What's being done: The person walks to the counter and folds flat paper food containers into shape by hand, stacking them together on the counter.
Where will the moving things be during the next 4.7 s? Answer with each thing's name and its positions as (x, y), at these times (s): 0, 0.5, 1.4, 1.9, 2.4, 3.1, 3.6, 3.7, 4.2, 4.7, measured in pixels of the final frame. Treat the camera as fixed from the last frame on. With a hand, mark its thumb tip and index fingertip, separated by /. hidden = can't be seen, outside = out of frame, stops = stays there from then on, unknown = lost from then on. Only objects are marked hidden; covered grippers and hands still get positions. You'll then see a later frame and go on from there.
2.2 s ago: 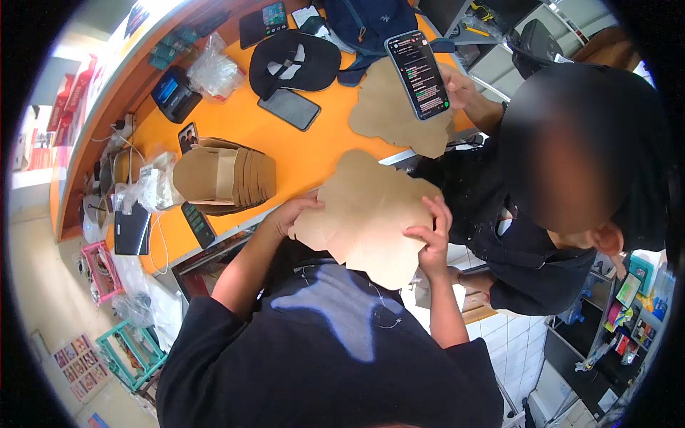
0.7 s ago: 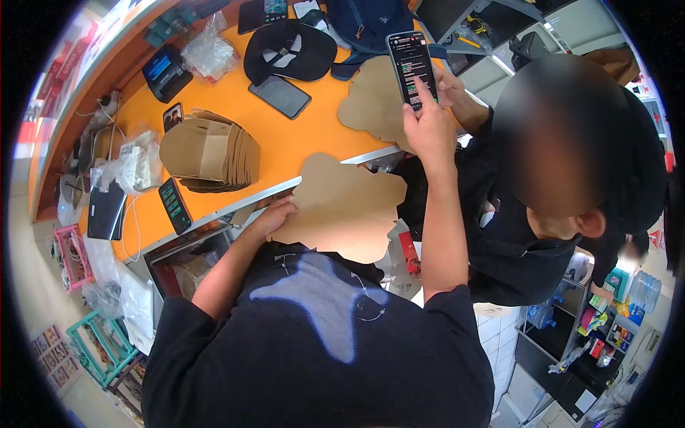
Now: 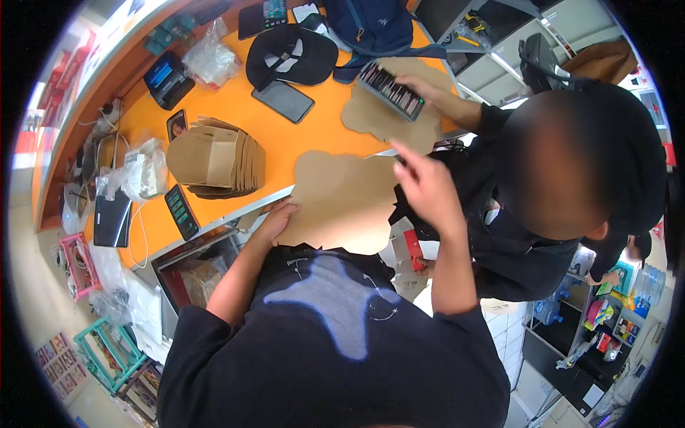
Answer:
brown paper food container: (340, 203) (340, 206) (353, 209) (373, 264) (288, 310) (263, 356) (268, 318) (265, 313) (246, 303) (237, 284)
left hand: (298, 207)/(305, 200) (301, 209)/(308, 202) (314, 206)/(321, 203) (358, 277)/(386, 247) (266, 322)/(279, 319) (225, 340)/(238, 346) (236, 332)/(251, 327) (237, 314)/(252, 313) (218, 306)/(243, 299) (218, 320)/(222, 310)
right hand: (399, 171)/(397, 144) (386, 235)/(384, 214) (400, 232)/(400, 222) (380, 276)/(385, 273) (277, 332)/(286, 328) (239, 363)/(238, 367) (252, 337)/(261, 343) (247, 335)/(255, 342) (225, 339)/(247, 345) (234, 321)/(256, 320)

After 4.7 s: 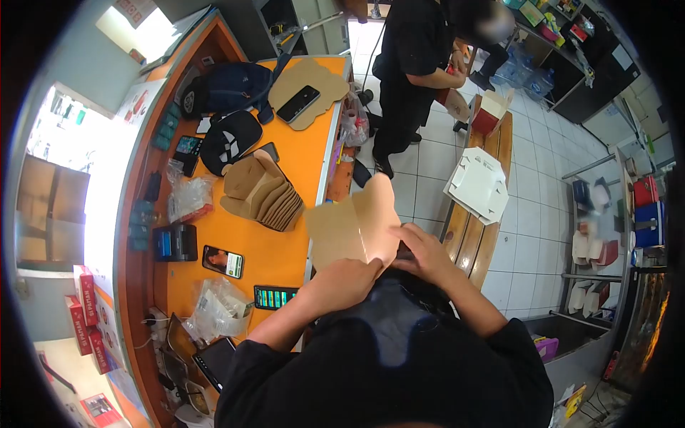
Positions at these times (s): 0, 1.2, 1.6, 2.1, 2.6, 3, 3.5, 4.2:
brown paper food container: (353, 228) (351, 257) (364, 262) (359, 272) (360, 289) (354, 238) (367, 259) (356, 252)
left hand: (376, 276)/(372, 272) (355, 264)/(354, 257) (330, 261)/(329, 227) (356, 277)/(369, 250) (353, 294)/(373, 272) (376, 292)/(399, 266) (363, 331)/(388, 311) (369, 276)/(374, 264)
right hand: (388, 266)/(392, 226) (372, 263)/(373, 254) (392, 243)/(392, 239) (395, 261)/(376, 258) (385, 292)/(356, 259) (402, 274)/(361, 197) (423, 252)/(413, 242) (388, 271)/(382, 249)

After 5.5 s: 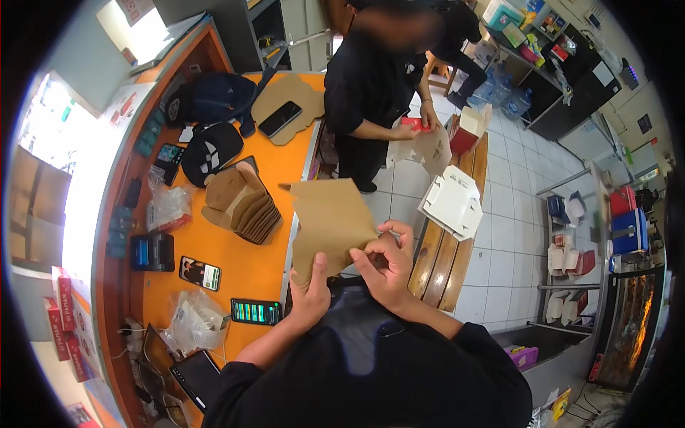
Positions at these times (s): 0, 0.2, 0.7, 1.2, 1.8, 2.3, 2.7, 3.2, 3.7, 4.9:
brown paper food container: (330, 225) (330, 226) (333, 246) (329, 259) (320, 259) (323, 272) (316, 277) (333, 271) (331, 291) (353, 273)
left hand: (319, 255)/(326, 242) (312, 255)/(317, 235) (325, 260)/(337, 248) (345, 300)/(351, 292) (333, 305)/(331, 277) (340, 285)/(330, 268) (328, 280)/(326, 268) (293, 276)/(295, 260) (329, 294)/(337, 279) (354, 291)/(362, 263)
right hand: (354, 253)/(364, 253) (349, 256)/(362, 256) (350, 271)/(360, 234) (372, 293)/(359, 250) (364, 280)/(364, 271) (350, 279)/(343, 265) (338, 276)/(333, 264) (353, 249)/(351, 244) (360, 284)/(342, 279) (382, 291)/(343, 217)

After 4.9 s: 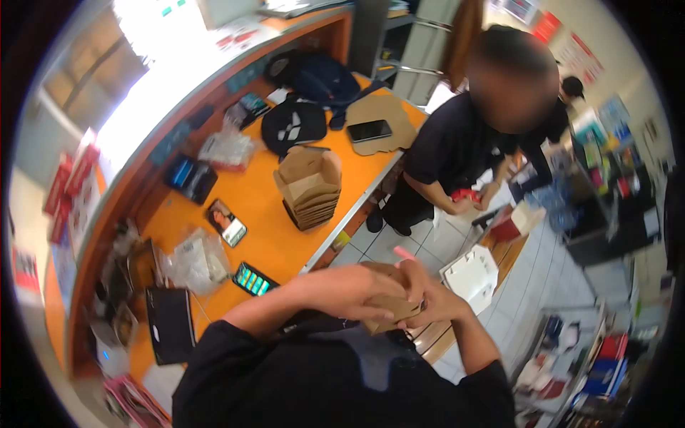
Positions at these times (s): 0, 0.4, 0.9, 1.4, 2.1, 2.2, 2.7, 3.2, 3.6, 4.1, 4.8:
brown paper food container: (390, 300) (414, 222) (387, 247) (372, 296) (334, 170) (330, 149) (310, 160) (309, 162) (310, 165) (311, 171) (307, 167)
left hand: (388, 315)/(405, 295) (401, 267)/(376, 198) (382, 260)/(352, 219) (344, 224)/(351, 227) (332, 223)/(287, 150) (322, 200)/(283, 130) (307, 194)/(276, 143) (306, 197)/(277, 146) (304, 195)/(281, 154) (299, 181)/(282, 156) (308, 186)/(282, 162)
right hand: (401, 326)/(402, 249) (423, 273)/(441, 187) (401, 310)/(434, 226) (385, 293)/(361, 243) (353, 233)/(345, 149) (349, 202)/(335, 146) (324, 185)/(316, 130) (326, 194)/(316, 141) (332, 185)/(321, 136) (328, 188)/(317, 147) (325, 149)/(318, 143)

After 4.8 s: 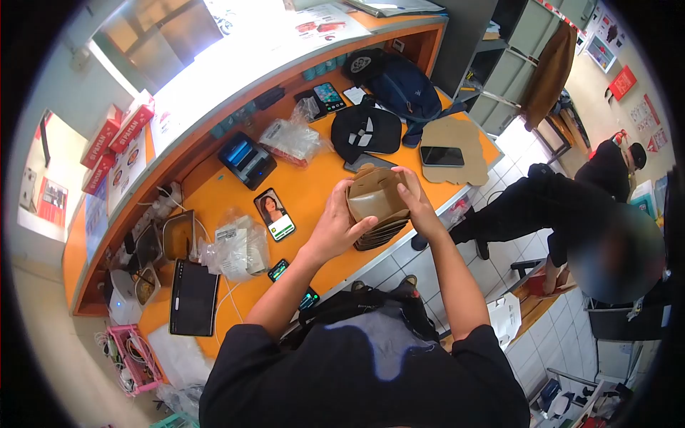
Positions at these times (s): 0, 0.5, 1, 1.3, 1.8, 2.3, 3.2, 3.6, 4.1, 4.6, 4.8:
brown paper food container: (453, 150) (453, 150) (453, 150) (453, 150) (453, 150) (453, 150) (450, 150) (460, 144) (474, 148) (477, 112) (498, 135)
black smartphone: (442, 156) (442, 156) (442, 156) (442, 156) (442, 156) (442, 156) (442, 156) (434, 152) (427, 154) stops
left hand: (374, 218)/(351, 181) (440, 329)/(434, 260) (464, 341)/(491, 313) (489, 274)/(493, 290) (503, 227)/(504, 252) (509, 222)/(514, 246) (483, 201)/(475, 191) (474, 171)/(464, 168) (472, 168)/(464, 180) (477, 124)/(476, 129) (496, 165)/(502, 157)
right hand: (401, 183)/(394, 170) (475, 253)/(505, 206) (590, 221)/(586, 194) (487, 156)/(489, 156) (469, 173)/(488, 170) (462, 166)/(478, 165) (468, 160)/(479, 161) (478, 143)/(471, 149) (485, 153)/(475, 152) (477, 159)/(489, 146) (500, 158)/(514, 141)

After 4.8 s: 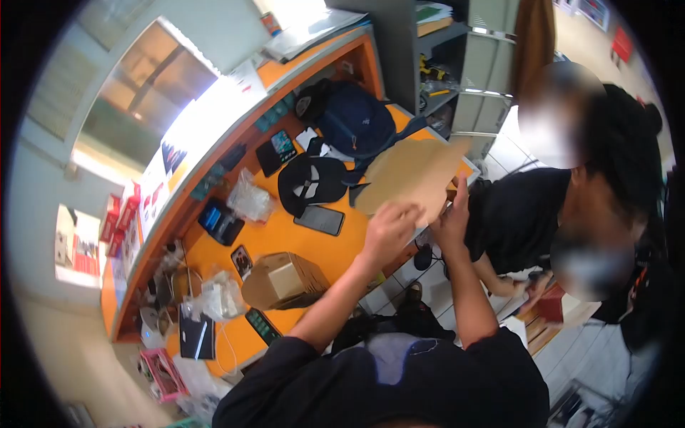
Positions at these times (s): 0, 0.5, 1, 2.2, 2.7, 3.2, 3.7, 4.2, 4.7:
brown paper food container: (412, 180) (362, 335) (337, 377) (263, 382) (253, 395) (231, 417) (239, 412) (267, 403) (272, 409)
left hand: (409, 222)/(416, 211) (356, 362)/(366, 362) (315, 381)/(322, 384) (265, 388)/(269, 385) (249, 385)/(262, 374) (235, 408)/(251, 407) (238, 405)/(256, 404) (258, 420)/(273, 426) (251, 423)/outside
right hand: (428, 204)/(449, 177) (395, 361)/(400, 351) (353, 387)/(360, 383) (279, 394)/(277, 391) (267, 392)/(264, 387) (253, 425)/(232, 421) (249, 426)/(254, 391) (305, 423)/(295, 397) outside/(297, 419)

